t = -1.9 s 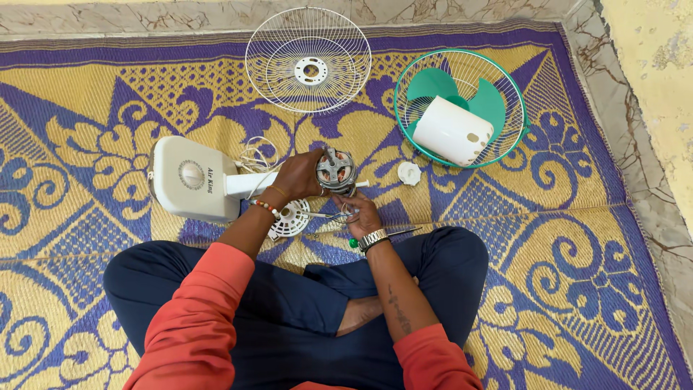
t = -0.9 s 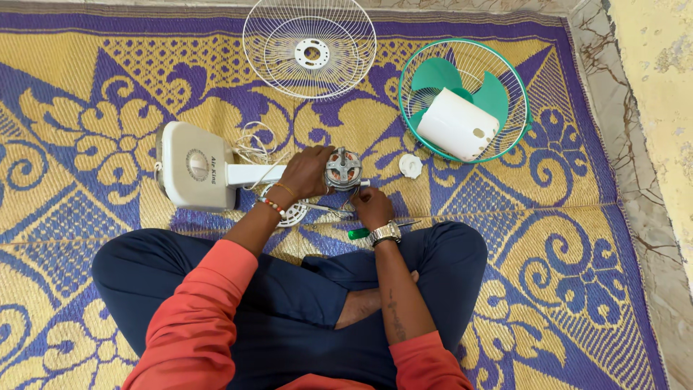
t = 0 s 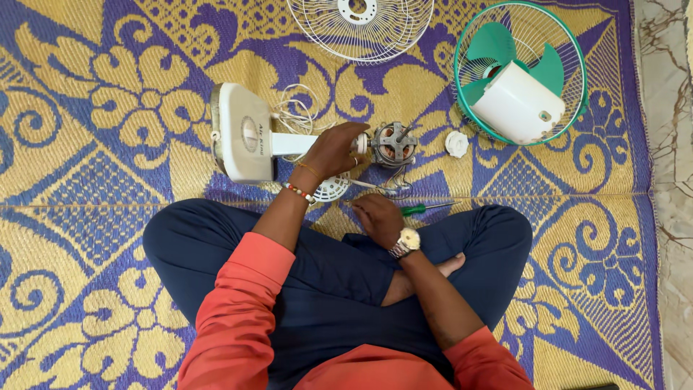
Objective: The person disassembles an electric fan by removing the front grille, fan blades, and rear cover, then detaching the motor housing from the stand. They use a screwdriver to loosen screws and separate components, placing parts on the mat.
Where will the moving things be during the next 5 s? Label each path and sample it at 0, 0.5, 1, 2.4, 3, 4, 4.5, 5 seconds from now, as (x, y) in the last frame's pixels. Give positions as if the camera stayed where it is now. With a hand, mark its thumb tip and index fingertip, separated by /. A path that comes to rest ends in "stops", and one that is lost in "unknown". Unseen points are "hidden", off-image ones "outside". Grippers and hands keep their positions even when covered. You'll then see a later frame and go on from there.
white fan stand with base and motor: (292, 144) (291, 145) (291, 145) (278, 148) (287, 146) (292, 149) (292, 144) (284, 150)
round white perforated motor cover: (329, 184) (329, 184) (318, 193) (448, 168) (412, 134) (395, 148) stops
left hand: (362, 159)/(367, 127) (361, 157)/(362, 131) (361, 156)/(362, 132) (342, 132)/(328, 138) (353, 161)/(352, 121) (374, 175)/(365, 125) (373, 171)/(364, 122) (341, 172)/(337, 137)
right hand: (354, 209)/(354, 204) (324, 191)/(330, 175) (324, 188)/(325, 176) (447, 174)/(462, 158) (411, 136)/(422, 119) (391, 159)/(414, 118) (388, 185)/(414, 122) (385, 179)/(409, 124)

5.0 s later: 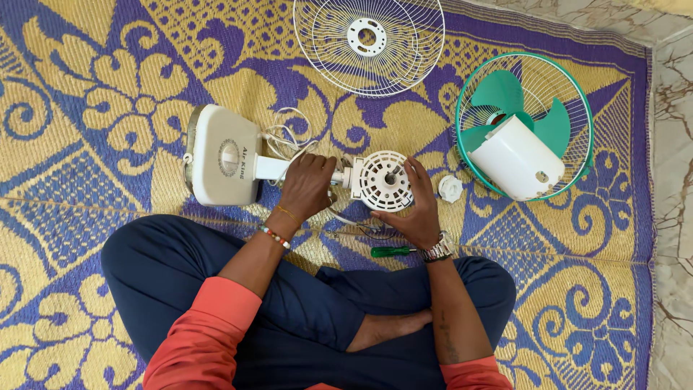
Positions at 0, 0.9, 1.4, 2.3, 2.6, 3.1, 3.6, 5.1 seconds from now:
left hand: (331, 198)/(331, 163) (305, 176)/(313, 170) (307, 175)/(315, 170) (310, 178)/(321, 154) (338, 206)/(347, 151) (361, 209)/(363, 163) stops

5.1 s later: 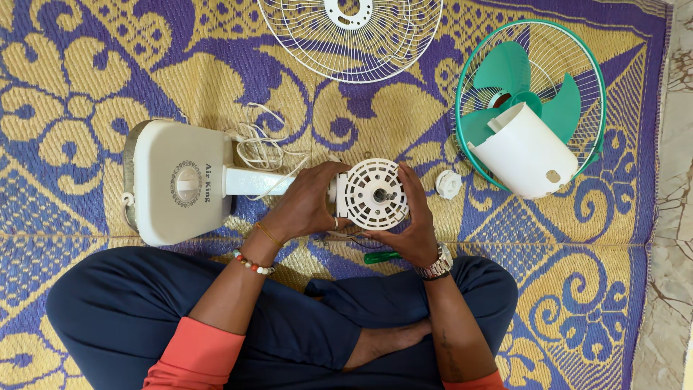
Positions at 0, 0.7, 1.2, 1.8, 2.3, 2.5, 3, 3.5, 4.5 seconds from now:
left hand: (350, 223)/(348, 169) (350, 224)/(351, 165) (350, 223)/(353, 164) (348, 220)/(350, 164) (349, 220)/(349, 159) (350, 229)/(353, 154) (364, 233)/(351, 152) (360, 236)/(353, 155) (363, 233)/(358, 158)
right hand: (365, 235)/(399, 171) (365, 236)/(401, 169) (367, 234)/(403, 168) (366, 232)/(403, 170) (364, 234)/(405, 167) (367, 240)/(409, 164) (369, 230)/(402, 163) (368, 234)/(399, 165) (423, 202)/(427, 196)

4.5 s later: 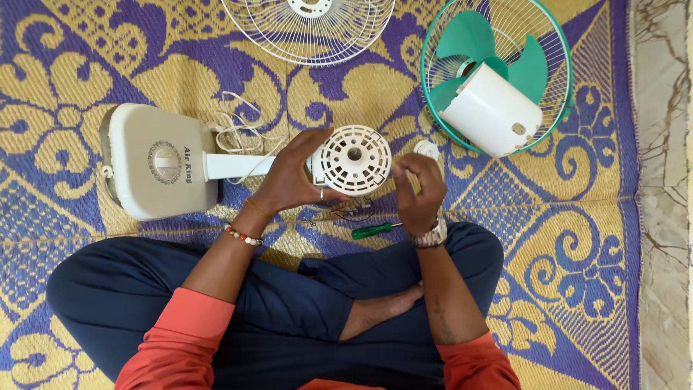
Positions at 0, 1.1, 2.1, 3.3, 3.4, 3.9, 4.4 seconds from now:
right hand: (397, 166)/(401, 160) (378, 181)/(368, 176) (438, 360)/(422, 325) (399, 224)/(400, 220) (402, 202)/(403, 197) (363, 190)/(382, 154) (360, 192)/(379, 154)

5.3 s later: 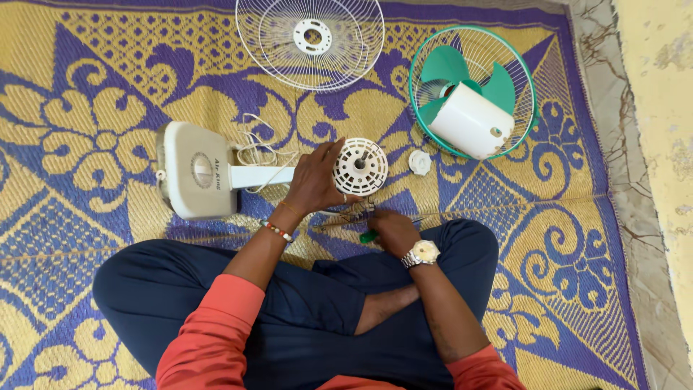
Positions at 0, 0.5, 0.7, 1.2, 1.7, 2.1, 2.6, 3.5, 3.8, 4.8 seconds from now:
green-handled screwdriver: (370, 236) (413, 186) (421, 158) (387, 154) (382, 153) (373, 151) (383, 158) (375, 165) stops
right hand: (377, 239)/(375, 231) (410, 191)/(420, 163) (423, 152)/(453, 124) (386, 153)/(410, 124) (377, 151)/(401, 121) (373, 153)/(387, 122) (383, 161)/(397, 139) (376, 166)/(385, 144) stops

